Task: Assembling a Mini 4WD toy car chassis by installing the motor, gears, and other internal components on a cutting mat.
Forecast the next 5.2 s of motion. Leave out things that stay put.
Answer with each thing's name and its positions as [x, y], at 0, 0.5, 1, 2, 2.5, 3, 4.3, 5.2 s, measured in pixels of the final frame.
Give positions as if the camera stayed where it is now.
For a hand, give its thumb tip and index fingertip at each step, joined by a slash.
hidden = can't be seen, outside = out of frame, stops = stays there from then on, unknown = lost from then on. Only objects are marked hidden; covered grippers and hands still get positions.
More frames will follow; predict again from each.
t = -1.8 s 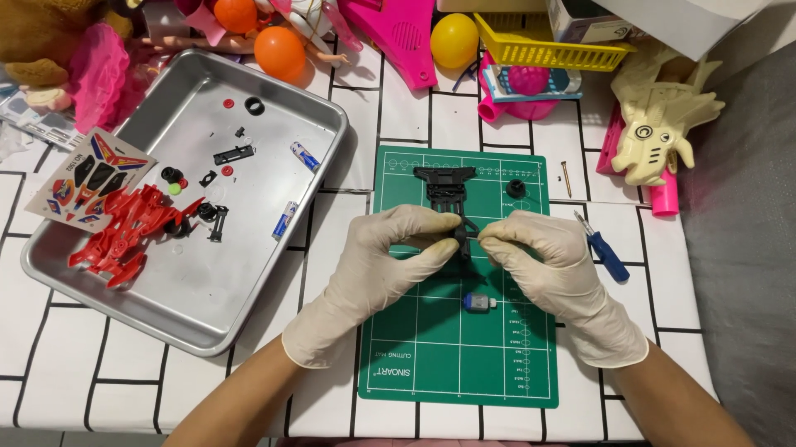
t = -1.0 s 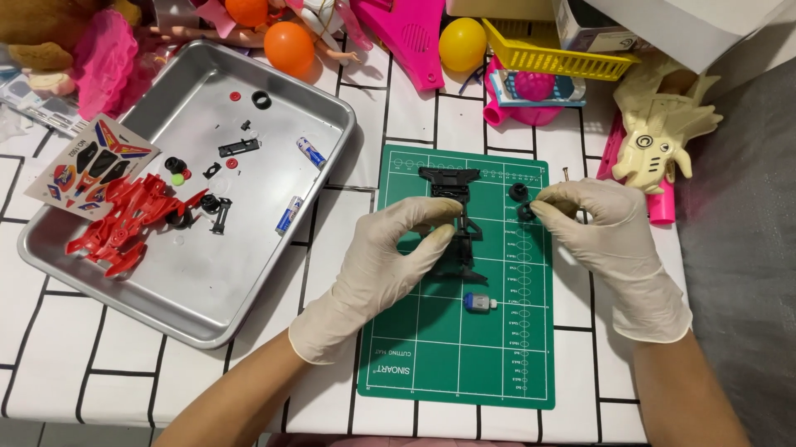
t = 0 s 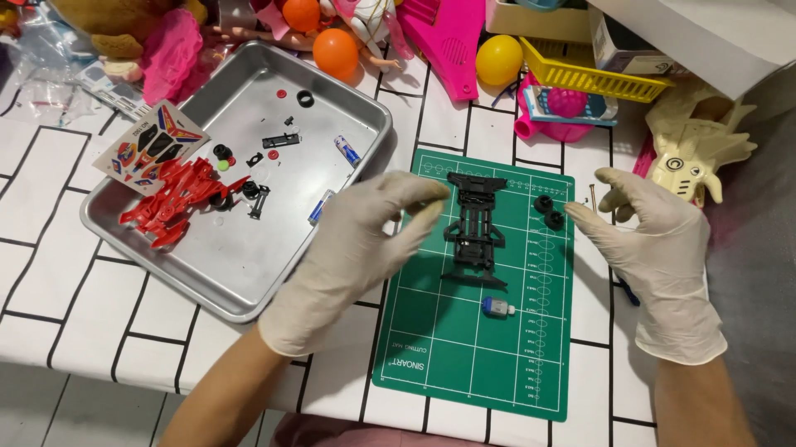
small black part with metal contacts: hidden hidden hidden [495, 253] [472, 246] [467, 245] [468, 252] [477, 255]
left hand: [442, 210]/[448, 196] [224, 210]/[234, 197] [235, 206]/[243, 204] [493, 254]/[497, 247] [462, 285]/[468, 215] [458, 283]/[468, 220] [463, 284]/[472, 234] [467, 282]/[473, 232]
right hand: [568, 208]/[598, 175] [620, 191]/[620, 179] [592, 196]/[594, 188] [506, 253]/[508, 247] [492, 247]/[492, 246] [486, 241]/[487, 245] [488, 244]/[483, 248] [493, 241]/[489, 235]

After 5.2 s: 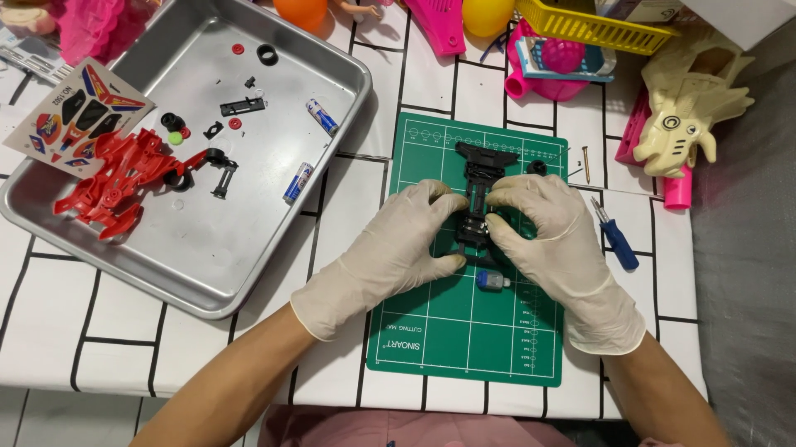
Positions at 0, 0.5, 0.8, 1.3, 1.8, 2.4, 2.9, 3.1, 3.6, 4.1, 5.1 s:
right hand: [489, 214]/[485, 207] [505, 218]/[491, 216] [509, 219]/[489, 214] [505, 235]/[482, 232] [504, 236]/[478, 236] [507, 238]/[473, 228] [510, 239]/[477, 236] [512, 237]/[477, 235] [523, 234]/[485, 231] [524, 232]/[486, 222] [525, 230]/[489, 219]

